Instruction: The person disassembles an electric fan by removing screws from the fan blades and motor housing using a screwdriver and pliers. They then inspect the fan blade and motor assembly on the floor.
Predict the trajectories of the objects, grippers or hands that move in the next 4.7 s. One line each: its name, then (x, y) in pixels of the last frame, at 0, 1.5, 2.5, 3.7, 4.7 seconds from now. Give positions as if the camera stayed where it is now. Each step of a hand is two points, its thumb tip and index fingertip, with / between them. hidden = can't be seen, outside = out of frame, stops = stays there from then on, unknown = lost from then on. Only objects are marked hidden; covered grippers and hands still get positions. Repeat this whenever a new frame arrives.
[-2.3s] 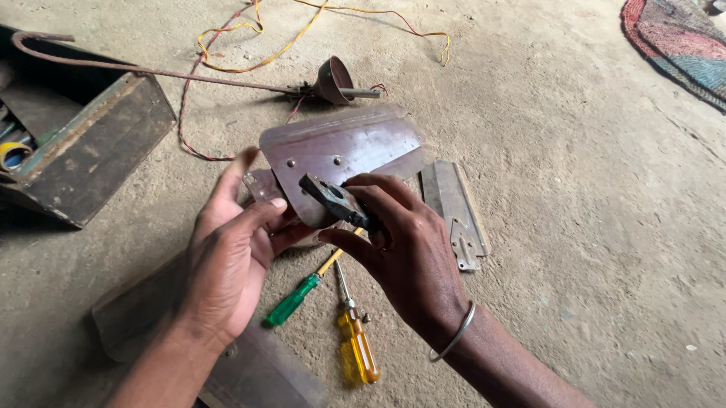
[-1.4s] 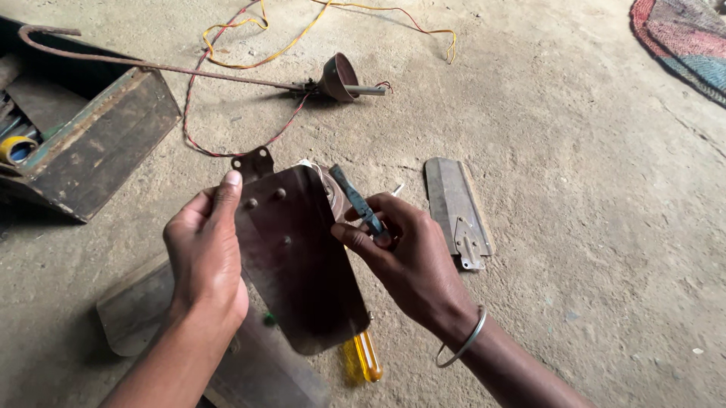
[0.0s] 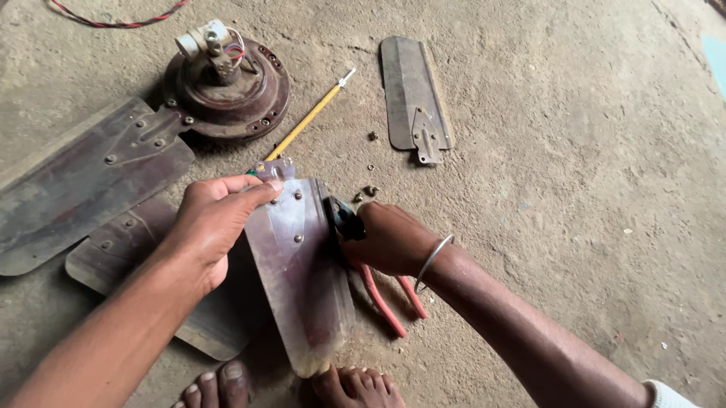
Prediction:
detached metal fan blade: (297, 266) (239, 224) (251, 173) (250, 144) (248, 82)
red-handled pliers: (369, 266) (323, 281) stops
left hand: (278, 192)/(274, 200) (171, 119)/(203, 135) (243, 149)/(210, 85) (223, 138)/(240, 122) (261, 175)/(274, 158)
right hand: (349, 248)/(361, 247) (265, 107)/(249, 141) (258, 100)/(246, 113) (257, 117)/(273, 86) (270, 118)/(281, 77)

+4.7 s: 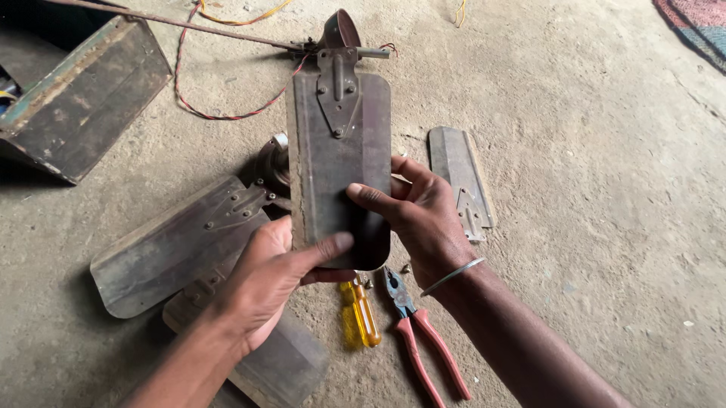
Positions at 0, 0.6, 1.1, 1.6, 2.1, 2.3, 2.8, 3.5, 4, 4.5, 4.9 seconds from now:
detached metal fan blade: (340, 168) (332, 196) (277, 193) (273, 187) (300, 216) (343, 250) (377, 273) (404, 281) (400, 279) stops
fan motor with one attached blade: (276, 168) (276, 168) (276, 168) (276, 168) (276, 168) (276, 168) (276, 168) (296, 163) (301, 164) stops
left hand: (346, 239)/(352, 225) (311, 204)/(317, 202) (244, 183)/(242, 177) (238, 175)/(235, 172) (255, 171)/(256, 182) (315, 199)/(306, 216) (328, 192)/(327, 207) (307, 232)/(311, 199) (272, 199)/(281, 189) (270, 207)/(276, 195) (301, 224)/(307, 206)
right hand: (354, 194)/(361, 163) (351, 214)/(352, 187) (336, 236)/(335, 233) (344, 239)/(342, 231) (340, 215)/(339, 217) (359, 184)/(361, 188) (364, 204)/(365, 196) (370, 221)/(372, 200) (367, 216)/(370, 194) (364, 218)/(362, 199) (363, 223)/(357, 201)

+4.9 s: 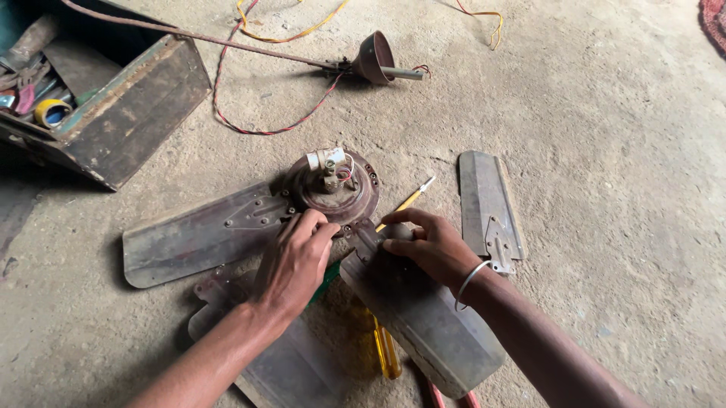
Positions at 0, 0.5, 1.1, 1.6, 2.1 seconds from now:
detached metal fan blade: (420, 311) (423, 316) (419, 315) (397, 291) (384, 287)
left hand: (326, 245)/(333, 228) (318, 254)/(334, 231) (342, 241)/(339, 229) (321, 235)/(329, 225) (307, 227)/(315, 227)

